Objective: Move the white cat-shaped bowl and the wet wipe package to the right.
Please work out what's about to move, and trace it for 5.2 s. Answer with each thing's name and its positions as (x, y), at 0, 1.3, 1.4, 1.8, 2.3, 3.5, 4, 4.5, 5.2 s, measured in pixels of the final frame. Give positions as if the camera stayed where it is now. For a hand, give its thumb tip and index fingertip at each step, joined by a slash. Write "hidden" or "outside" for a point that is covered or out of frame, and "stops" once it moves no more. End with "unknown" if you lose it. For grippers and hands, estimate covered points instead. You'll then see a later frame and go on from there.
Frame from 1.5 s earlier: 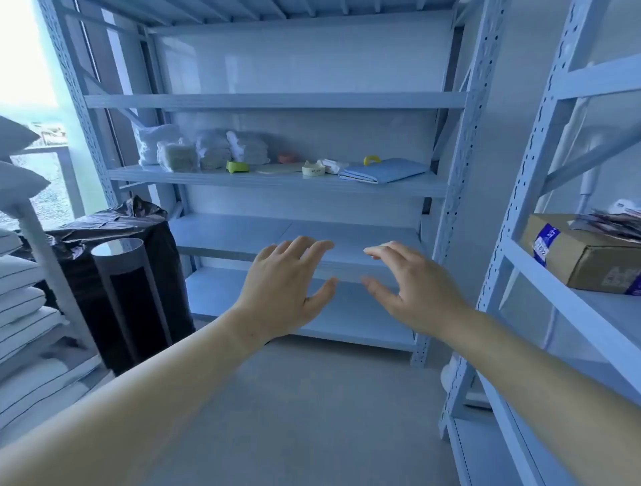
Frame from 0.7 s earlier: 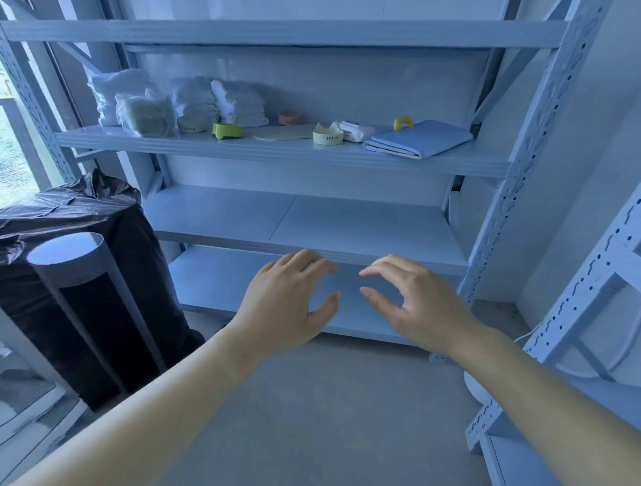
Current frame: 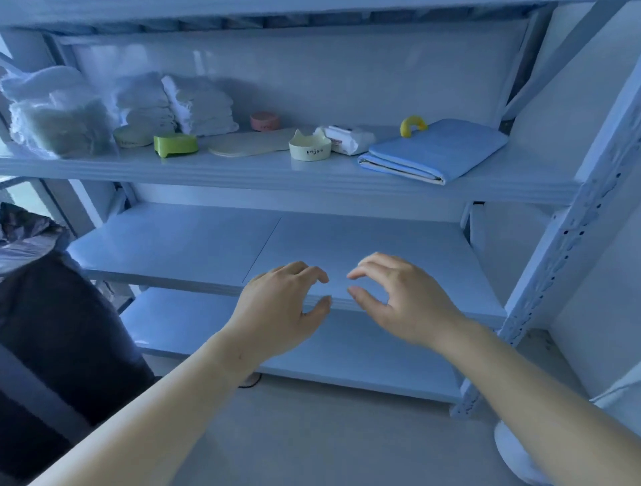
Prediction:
folded blue mat with yellow handle: (435, 149) (435, 149) (435, 149) (435, 149) (435, 149) (431, 148) (447, 150) (449, 151) (442, 143)
left hand: (328, 295)/(327, 278) (294, 171)/(298, 165) (295, 169)/(299, 163) (305, 151)/(307, 147) (315, 143)/(315, 139) (362, 154)/(380, 144) (384, 164)/(400, 152) (400, 170)/(415, 152) (407, 168)/(421, 148)
right hand: (349, 287)/(349, 278) (304, 168)/(306, 167) (304, 166)/(307, 163) (313, 151)/(312, 149) (323, 140)/(321, 136) (368, 157)/(380, 146) (396, 167)/(399, 153) (414, 174)/(412, 160) (408, 165)/(418, 152)

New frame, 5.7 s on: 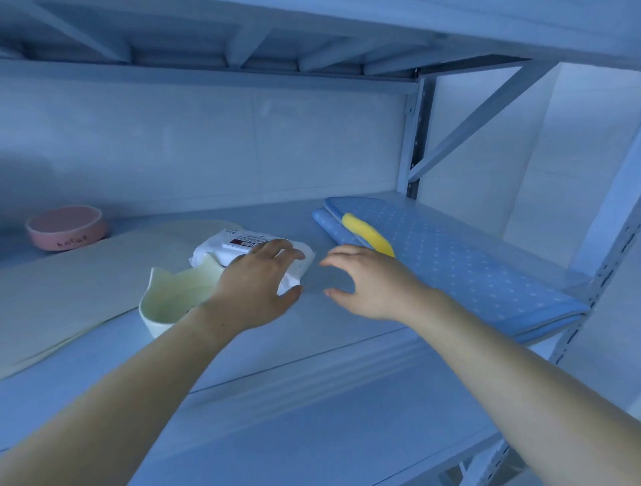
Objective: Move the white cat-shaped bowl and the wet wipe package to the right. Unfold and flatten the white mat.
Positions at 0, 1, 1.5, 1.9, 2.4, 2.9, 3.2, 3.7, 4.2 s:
white wet wipe package: (240, 248) (277, 259) (289, 268) (289, 269) (280, 272) stops
white cat-shaped "Enjoy" bowl: (178, 298) (178, 298) (178, 298) (178, 298) (199, 300) (183, 307) (189, 299) stops
white oval mat: (85, 291) (85, 291) (85, 291) (85, 291) (85, 291) (85, 291) (85, 291) (48, 292) (65, 281)
left hand: (301, 283)/(303, 250) (304, 296)/(277, 259) (300, 302)/(292, 256) (303, 300)/(287, 257) (203, 324)/(203, 310) (151, 335)/(160, 309) (17, 373)/(29, 343) outside/(9, 342) outside/(36, 325)
right hand: (322, 286)/(315, 258) (304, 294)/(297, 264) (306, 300)/(295, 266) (299, 300)/(285, 261) (229, 317)/(218, 290) (175, 324)/(182, 311) (57, 347)/(67, 328) (8, 357)/(14, 339) (55, 324)/(44, 312)

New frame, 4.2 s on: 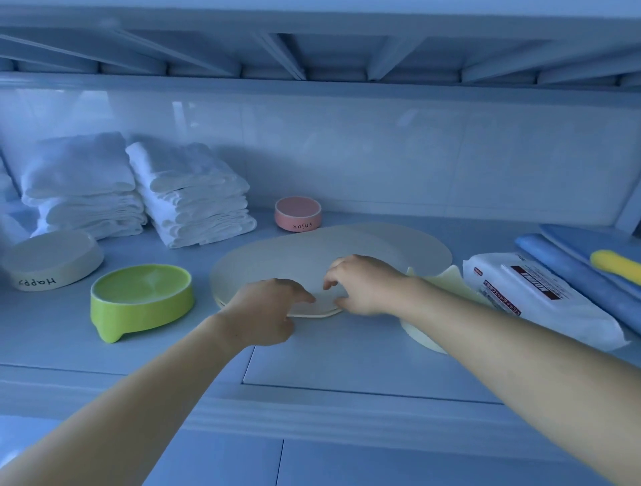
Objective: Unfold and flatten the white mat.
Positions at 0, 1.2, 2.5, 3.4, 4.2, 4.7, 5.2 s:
white oval mat: (325, 261) (327, 261) (316, 254) (333, 249) (323, 259) stops
left hand: (288, 316)/(318, 292) (374, 294)/(365, 271) (306, 286)/(331, 278) (299, 267)/(341, 258) (247, 301)/(285, 279) (244, 304)/(270, 287) (284, 289)/(307, 287)
right hand: (335, 296)/(322, 283) (383, 282)/(368, 267) (401, 248)/(404, 254) (405, 255)/(411, 262) (317, 309)/(311, 287) (309, 291)/(323, 308) (335, 289)/(335, 301)

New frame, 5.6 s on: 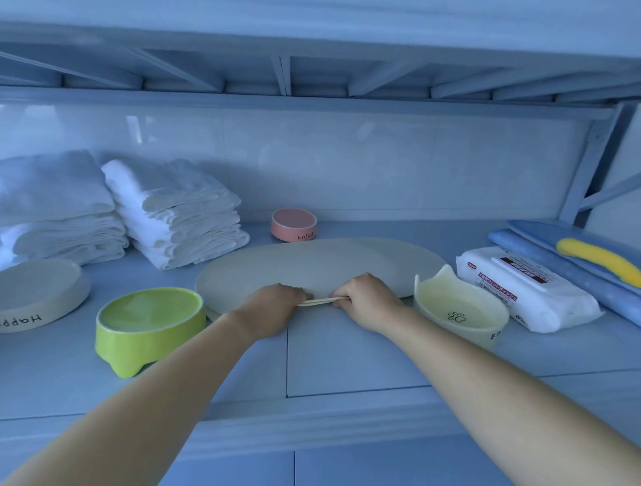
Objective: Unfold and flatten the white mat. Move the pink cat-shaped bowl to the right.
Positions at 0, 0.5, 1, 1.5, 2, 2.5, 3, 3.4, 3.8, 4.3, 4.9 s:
white oval mat: (320, 269) (300, 275) (287, 282) (287, 278) (297, 283) (294, 287) (302, 285) stops
left hand: (289, 303)/(310, 300) (272, 308)/(296, 300) (261, 310)/(287, 299) (284, 304)/(288, 289) (286, 258)/(278, 247) (269, 260)/(268, 256) (272, 256)/(270, 253) (270, 244)/(268, 231) (267, 245)/(266, 230) (272, 235)/(267, 228) (300, 211)/(297, 217)
right hand: (340, 300)/(339, 309) (318, 307)/(321, 317) (303, 313)/(309, 325) (306, 300)/(309, 302) (303, 271)/(299, 267) (302, 258)/(301, 256) (295, 244)/(298, 234) (292, 241)/(297, 229) (287, 240)/(293, 230) (296, 235)/(303, 231) (308, 232)/(320, 213)

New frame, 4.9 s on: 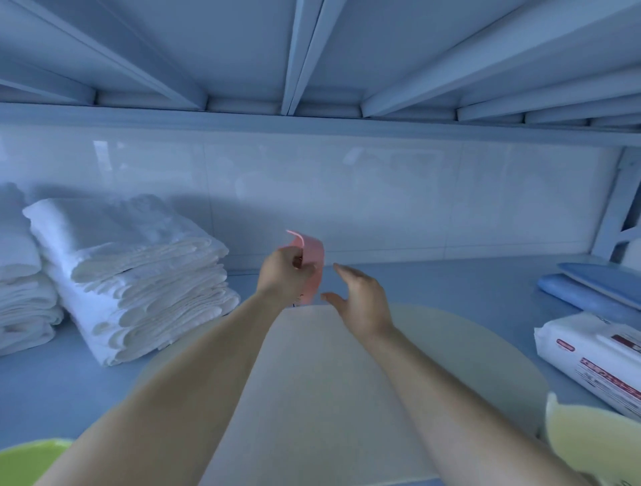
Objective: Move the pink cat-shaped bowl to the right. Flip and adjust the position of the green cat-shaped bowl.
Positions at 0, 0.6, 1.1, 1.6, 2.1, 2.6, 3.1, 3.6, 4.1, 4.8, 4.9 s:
pink cat-shaped bowl: (307, 267) (312, 285) (314, 284) stops
green cat-shaped bowl: (30, 461) (30, 461) (30, 461) (30, 461) (30, 461) (30, 461) outside outside outside (23, 446) (32, 438)
left hand: (312, 264)/(307, 272) (308, 296)/(310, 296) (297, 298)/(302, 269) (298, 324)/(297, 312) (278, 341)/(276, 321) (107, 402)/(126, 374) outside outside outside outside outside/(13, 407)
right hand: (323, 293)/(336, 265) (338, 295)/(329, 282) (329, 290)/(328, 284) (325, 311)/(320, 278) (289, 330)/(285, 311) (141, 406)/(134, 380) outside outside outside (103, 393)/(79, 352) (105, 390)/(85, 346)

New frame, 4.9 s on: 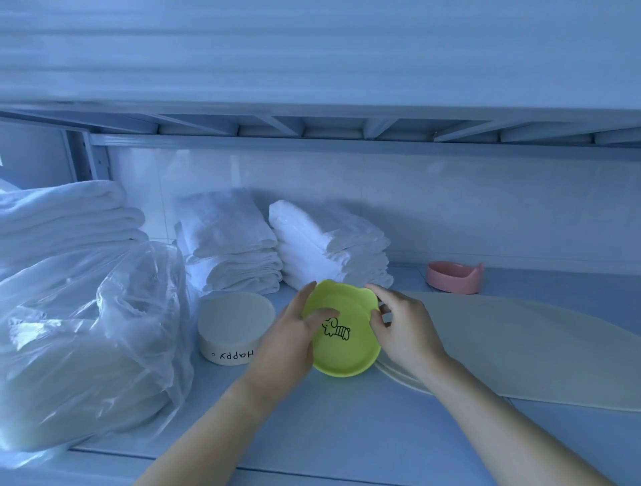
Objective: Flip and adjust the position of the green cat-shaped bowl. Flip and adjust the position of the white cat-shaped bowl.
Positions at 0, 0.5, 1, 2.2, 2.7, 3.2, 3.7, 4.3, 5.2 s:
green cat-shaped bowl: (342, 329) (326, 327) (325, 342) (333, 361) (318, 363) stops
filled clear plastic bag: (90, 349) (90, 349) (90, 349) (90, 349) (90, 349) (69, 343) (63, 320) (49, 323) (49, 323)
white cat-shaped "Happy" bowl: (235, 326) (235, 326) (235, 326) (235, 326) (235, 326) (235, 326) (235, 326) (237, 328) (235, 341)
left hand: (302, 334)/(339, 309) (296, 344)/(328, 326) (295, 342)/(318, 333) (307, 345)/(313, 340) (285, 343)/(296, 326) (175, 346)/(180, 307) (108, 341)/(117, 294) (127, 349)/(151, 309) (235, 387)/(227, 328)
right hand: (374, 311)/(362, 285) (345, 344)/(343, 328) (341, 368)/(339, 360) (343, 368)/(341, 357) (310, 338)/(305, 327) (194, 329)/(187, 299) (199, 334)/(192, 306) (221, 350)/(221, 330) (223, 384)/(233, 331)

